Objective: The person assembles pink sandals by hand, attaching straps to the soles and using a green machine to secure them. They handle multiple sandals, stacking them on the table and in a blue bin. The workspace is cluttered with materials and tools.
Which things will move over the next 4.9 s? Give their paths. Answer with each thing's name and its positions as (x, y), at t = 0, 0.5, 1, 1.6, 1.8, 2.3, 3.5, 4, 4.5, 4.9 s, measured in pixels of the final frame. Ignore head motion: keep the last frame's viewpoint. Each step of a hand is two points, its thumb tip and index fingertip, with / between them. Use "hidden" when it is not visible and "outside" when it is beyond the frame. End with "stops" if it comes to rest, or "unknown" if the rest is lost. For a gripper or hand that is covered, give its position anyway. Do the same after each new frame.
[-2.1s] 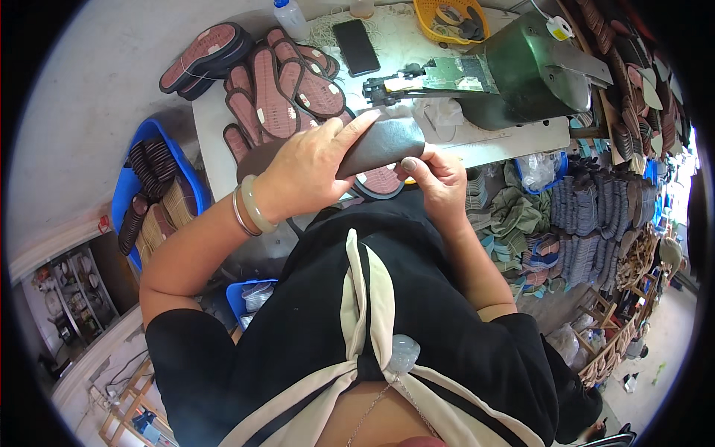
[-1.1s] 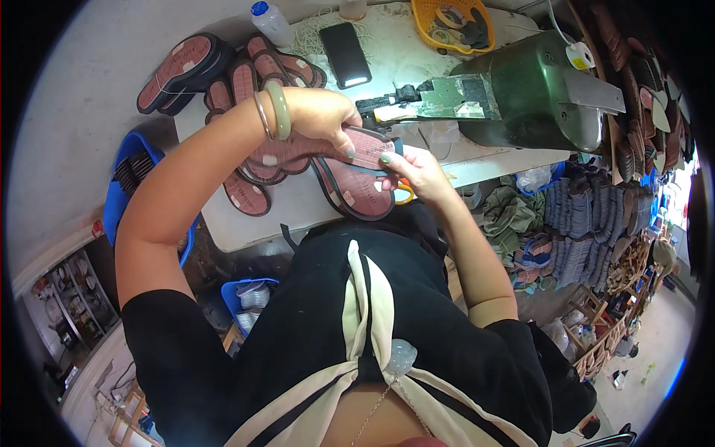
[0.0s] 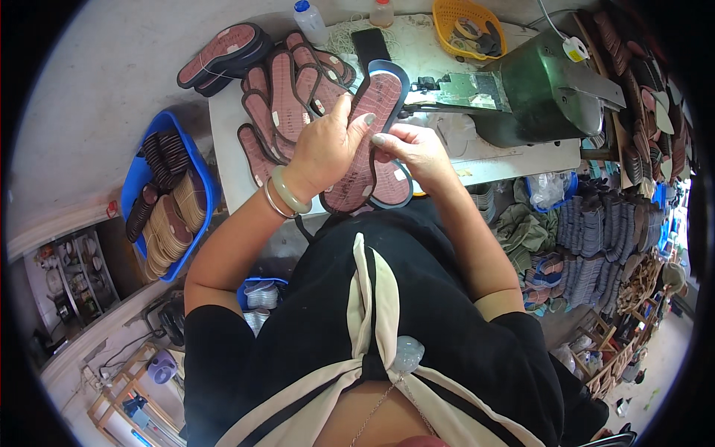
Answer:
pink sandal sole with dark edging: (365, 134) (366, 146) (367, 108) (381, 86) (379, 90) (355, 117) (399, 158) (424, 206) (443, 225) (501, 254)
left hand: (370, 119)/(352, 113) (374, 132)/(364, 117) (389, 109)/(390, 94) (398, 90)/(400, 81) (398, 92)/(399, 83) (394, 94)/(395, 84) (393, 115)/(387, 105) (413, 162)/(415, 144) (420, 175)/(429, 169) (508, 208)/(511, 206)
right hand: (374, 136)/(378, 149) (379, 153)/(381, 158) (417, 136)/(403, 143) (406, 110)/(389, 125) (407, 109)/(393, 126) (411, 107)/(403, 125) (417, 198)/(408, 184) (424, 181)/(426, 156) (445, 195)/(440, 186) (514, 230)/(511, 221)

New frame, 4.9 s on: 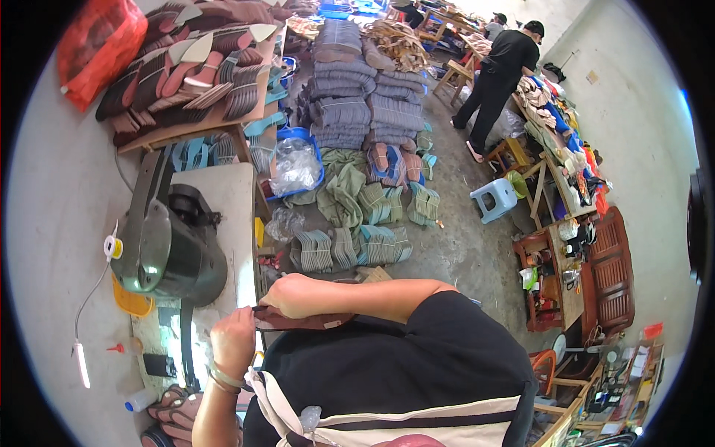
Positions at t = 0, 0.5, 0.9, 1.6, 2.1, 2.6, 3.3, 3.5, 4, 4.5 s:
pink sandal sole with dark edging: (296, 321) (278, 307) (229, 348) (223, 366) (218, 375) (214, 377) (213, 429) outside outside (236, 437)
left hand: (251, 320)/(249, 316) (224, 300)/(223, 295) (209, 353)/(194, 343) (195, 370)/(186, 365) (182, 376)/(177, 370) (180, 378)/(173, 376) (184, 427)/(175, 419) (183, 446)/(172, 436) (191, 445)/(181, 440) (190, 417)/(198, 417)
right hand: (271, 312)/(267, 307) (260, 291)/(246, 285) (221, 332)/(203, 327) (196, 353)/(193, 351) (185, 357)/(183, 356) (173, 356)/(173, 356) (178, 415)/(169, 412) (174, 433)/(167, 435) (183, 435)/(178, 428) (191, 405)/(184, 404)

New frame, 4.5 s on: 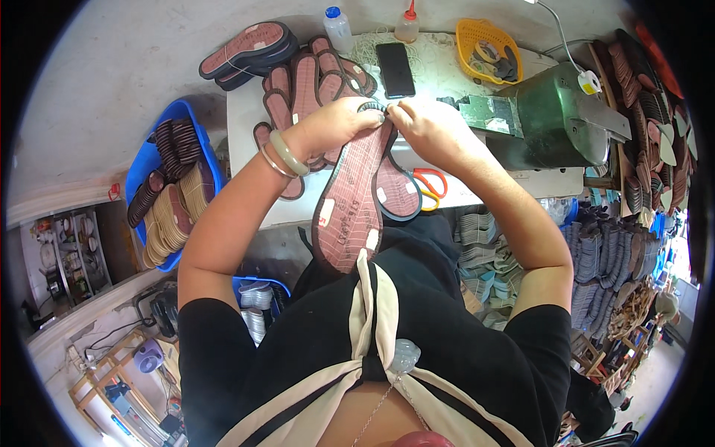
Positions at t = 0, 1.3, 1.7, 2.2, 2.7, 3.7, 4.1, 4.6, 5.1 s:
pink sandal sole with dark edging: (353, 184) (347, 195) (345, 197) (351, 179) (358, 166) (378, 169) (402, 164) (382, 159) (368, 142)
left hand: (378, 120)/(375, 129) (384, 150)/(380, 139) (387, 154)/(383, 146) (389, 145)/(393, 132) (402, 137)/(400, 131) (415, 132)/(423, 122) (424, 126)/(419, 120) (409, 135)/(408, 116) (413, 121)/(416, 105)
right hand: (401, 126)/(399, 115) (402, 154)/(410, 157) (399, 157)/(404, 153) (410, 148)/(411, 149) (415, 143)/(409, 153) (418, 142)/(410, 144) (424, 142)/(422, 134) (425, 141)/(419, 142) (422, 135)/(417, 145)

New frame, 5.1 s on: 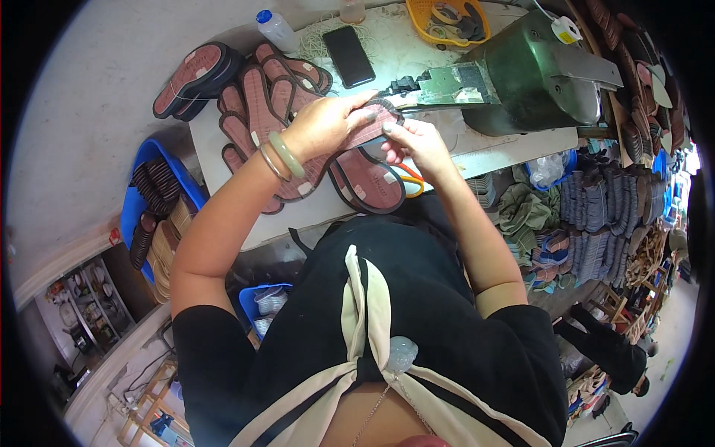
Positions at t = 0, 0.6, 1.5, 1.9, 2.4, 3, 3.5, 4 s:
pink sandal sole with dark edging: (330, 148) (330, 124) (388, 151) (399, 137) (391, 108) (330, 154) (310, 182) (327, 199)
left hand: (371, 115)/(372, 94) (375, 102)/(382, 92) (383, 102)/(370, 88) (379, 89)/(361, 78) (372, 62)/(357, 55) (328, 142)/(330, 126) (314, 170)/(313, 156) (323, 165)/(315, 144)
right hand: (385, 127)/(383, 137) (391, 114)/(391, 128) (400, 162)/(393, 150) (425, 161)/(416, 153) (422, 136)/(414, 133) (360, 137)/(355, 122) (341, 162)/(326, 152) (337, 171)/(333, 153)

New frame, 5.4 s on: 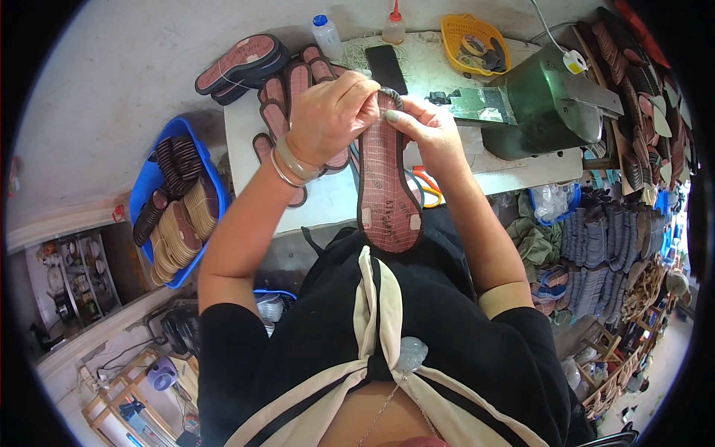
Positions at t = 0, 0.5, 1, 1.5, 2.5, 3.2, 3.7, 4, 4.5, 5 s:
pink sandal sole with dark edging: (382, 173) (362, 144) (367, 142) (383, 170) (380, 180) (381, 184) (372, 199) (371, 195) (365, 194) (365, 198)
left hand: (367, 97)/(373, 88) (367, 128)/(372, 110) (374, 134)/(383, 115) (390, 145)/(393, 115) (391, 201)/(390, 142) (398, 209)/(387, 145) (388, 169)/(406, 163) (399, 161)/(407, 182) (410, 170)/(408, 188) (390, 147)/(404, 181)
right hand: (389, 117)/(380, 104) (393, 134)/(383, 126) (415, 128)/(398, 122) (406, 130)/(408, 110) (392, 171)/(381, 175) (397, 175)/(387, 181) (409, 185)/(408, 193) (421, 155)/(415, 168) (424, 163)/(413, 174) (410, 150)/(400, 159)

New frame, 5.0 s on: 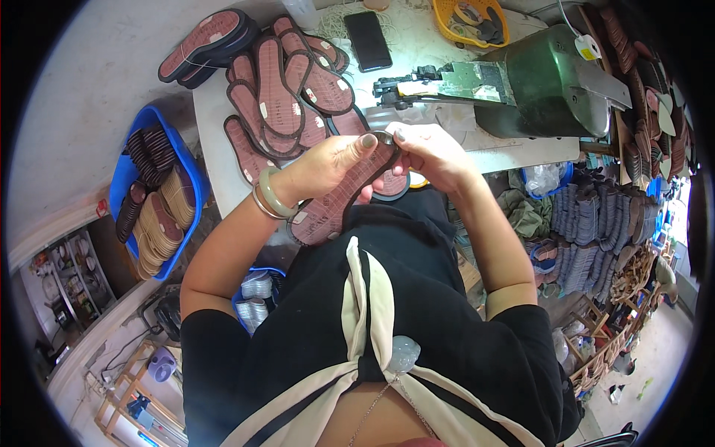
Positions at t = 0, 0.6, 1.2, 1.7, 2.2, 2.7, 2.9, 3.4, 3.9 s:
pink sandal sole with dark edging: (343, 188) (336, 167) (349, 102) (355, 106) (272, 103) (252, 119) stops
pink sandal sole with blue-gray edging: (353, 127) (353, 127) (353, 127) (353, 127) (353, 127) (346, 161) (345, 143) (362, 119) (402, 74)
left hand: (369, 134)/(387, 168) (382, 120)/(383, 141) (395, 85)/(389, 72) (394, 82)/(385, 70) (291, 59)/(286, 50) (352, 162)/(370, 167) (358, 160)/(370, 154) (365, 122)/(372, 117) (396, 75)/(397, 74)
right hand: (392, 134)/(381, 144) (385, 143)/(386, 151) (410, 97)/(391, 111) (407, 96)/(391, 109) (372, 171)/(374, 148) (374, 213)/(372, 173) (379, 169)/(382, 133) (375, 148)/(379, 117) (437, 125)/(431, 110)

